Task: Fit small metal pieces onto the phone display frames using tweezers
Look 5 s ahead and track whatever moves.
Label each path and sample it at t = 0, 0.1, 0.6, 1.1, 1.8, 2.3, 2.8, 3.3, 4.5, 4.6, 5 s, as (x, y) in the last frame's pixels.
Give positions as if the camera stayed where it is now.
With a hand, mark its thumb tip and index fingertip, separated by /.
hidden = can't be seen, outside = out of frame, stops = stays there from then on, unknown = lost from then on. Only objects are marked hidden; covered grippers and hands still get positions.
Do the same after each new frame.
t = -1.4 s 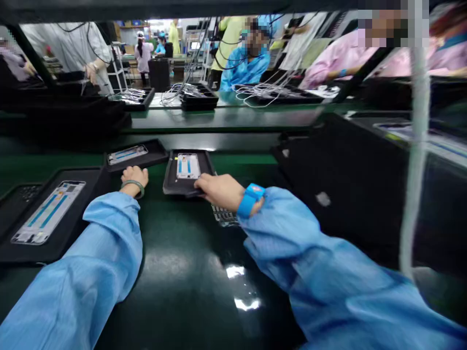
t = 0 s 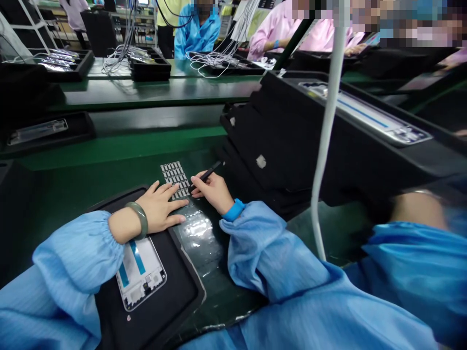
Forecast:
black tweezers: (206, 175) (205, 175) (197, 178) (177, 171) (141, 171) (126, 191) (126, 193) (132, 191) (124, 195) (121, 197) (130, 186)
small metal piece: hidden hidden hidden (150, 189) (112, 193) (106, 213) (108, 214) (114, 215) stops
left hand: (186, 218)/(188, 201) (186, 218)/(188, 202) (185, 218)/(188, 203) (151, 193)/(151, 195) (105, 228)/(103, 213) (107, 246)/(107, 228) (108, 245)/(109, 225) (116, 241)/(120, 219) (117, 241)/(120, 217) (117, 241)/(120, 219) (120, 245)/(120, 218)
right hand: (192, 177)/(195, 179) (190, 178)/(193, 180) (183, 180)/(186, 180) (162, 171)/(163, 170) (119, 179)/(125, 175) (107, 200)/(116, 198) (108, 203)/(116, 200) (114, 198)/(119, 197) (115, 203)/(110, 196) (112, 205)/(105, 199) (115, 200)/(112, 191)

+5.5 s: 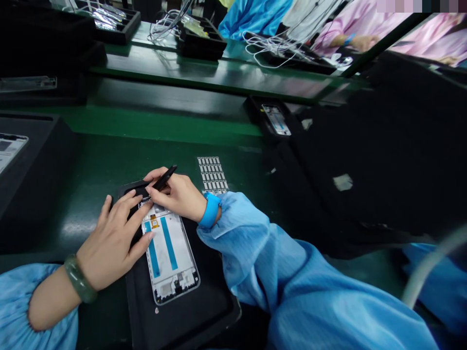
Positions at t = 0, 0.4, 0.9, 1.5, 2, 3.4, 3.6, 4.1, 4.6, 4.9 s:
black tweezers: (161, 181) (162, 180) (159, 183) (168, 179) (166, 183) (165, 179) (166, 179) (170, 174) (177, 165) hidden
left hand: (149, 233)/(153, 203) (149, 233)/(153, 204) (149, 232)/(153, 203) (144, 210)/(145, 198) (146, 199)/(145, 198) (147, 205)/(145, 196) (148, 205)/(146, 196) (148, 218)/(146, 204) (149, 217)/(145, 208) (147, 215)/(144, 203)
right hand: (150, 189)/(146, 181) (150, 188)/(146, 180) (147, 190)/(142, 182) (153, 189)/(151, 178) (153, 191)/(149, 181) (153, 188)/(149, 179) (153, 188)/(149, 178) (156, 182)/(153, 172) (159, 169)/(157, 167) (171, 179)/(169, 174)

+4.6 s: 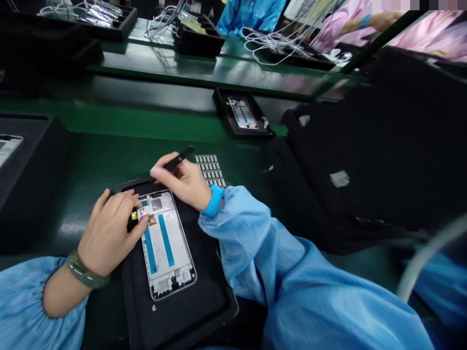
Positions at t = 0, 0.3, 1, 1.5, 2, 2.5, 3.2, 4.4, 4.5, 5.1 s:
black tray with phone display frame: (170, 254) (171, 254) (127, 90) stops
black tray with phone display frame: (243, 114) (243, 114) (242, 107) (235, 105) (167, 228) (158, 267) stops
black tweezers: (174, 163) hidden hidden hidden hidden (243, 184) (232, 180) stops
left hand: (146, 216)/(142, 207) (144, 214)/(142, 202) (117, 186)/(103, 164) (124, 190)/(114, 170) (110, 184)/(103, 164) (177, 221)/(180, 197) (216, 242)/(217, 221) stops
right hand: (155, 168)/(154, 166) (168, 177)/(167, 173) (234, 129)/(239, 123) (233, 127)/(231, 121) (166, 314)/(166, 300) (243, 171)/(233, 181) (221, 173)/(220, 178) (223, 171)/(221, 174) stops

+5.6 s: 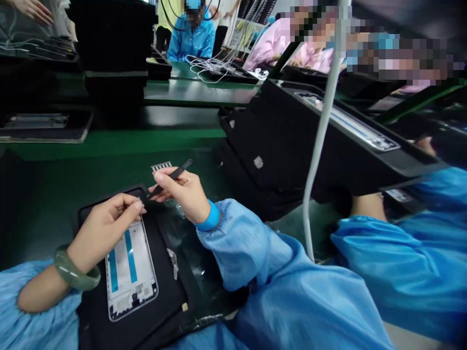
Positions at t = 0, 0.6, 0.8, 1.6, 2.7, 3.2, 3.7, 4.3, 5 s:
black tweezers: (170, 178) (138, 193) (138, 195) (138, 204) (129, 193) (129, 194) (124, 183) (131, 188) (125, 198)
small metal piece: (142, 208) (114, 222) (114, 223) (111, 221) (109, 217) stops
left hand: (144, 202)/(142, 207) (118, 222)/(119, 225) (117, 222)/(118, 224) (112, 219)/(115, 216) (113, 247)/(109, 231) (112, 246)/(115, 226) (113, 243)/(115, 223) stops
right hand: (156, 175)/(153, 174) (120, 196)/(122, 195) (120, 201)/(120, 195) (115, 207)/(114, 201) (113, 195)/(113, 197) (112, 198)/(112, 198) (105, 189)/(111, 189) (111, 197)/(117, 194) (112, 205)/(112, 204)

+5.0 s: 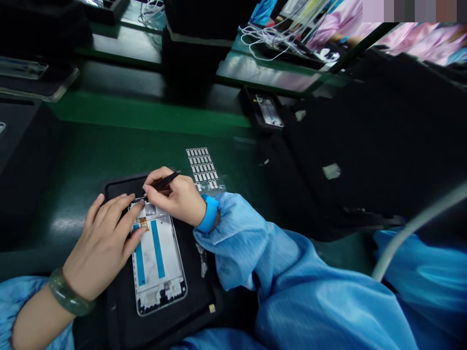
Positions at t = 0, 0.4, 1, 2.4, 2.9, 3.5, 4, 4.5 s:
black tweezers: (161, 184) (161, 180) (167, 176) (156, 184) (155, 186) (150, 182) (149, 182) (144, 194)
right hand: (146, 188)/(145, 187) (146, 185)/(147, 183) (147, 183)/(149, 180) (142, 188)/(143, 186) (141, 189)/(140, 187) (134, 187)/(137, 184) (136, 187)/(138, 185) (134, 196)/(132, 194)

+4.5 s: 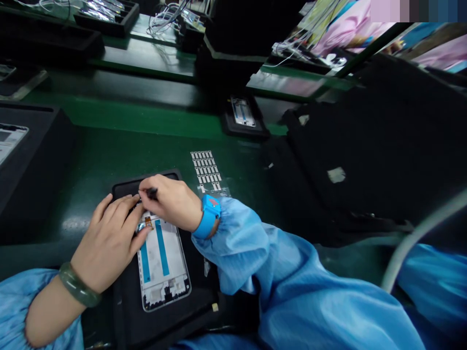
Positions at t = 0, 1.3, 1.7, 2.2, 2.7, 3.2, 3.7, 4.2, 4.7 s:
black tray with phone display frame: (242, 113) hidden (233, 109) (170, 229) (163, 247) stops
black tweezers: (151, 193) hidden hidden hidden (233, 173) (222, 176) (221, 175) (220, 174) (229, 164)
small metal piece: hidden hidden hidden hidden hidden (204, 191) (204, 191) (203, 190) (202, 181)
left hand: (148, 228)/(146, 208) (123, 212)/(121, 186) (124, 209)/(120, 187) (116, 204)/(106, 175) (146, 213)/(144, 182) (217, 249)/(215, 220) (219, 248)/(215, 219) (219, 249)/(214, 220) (208, 222)/(206, 208)

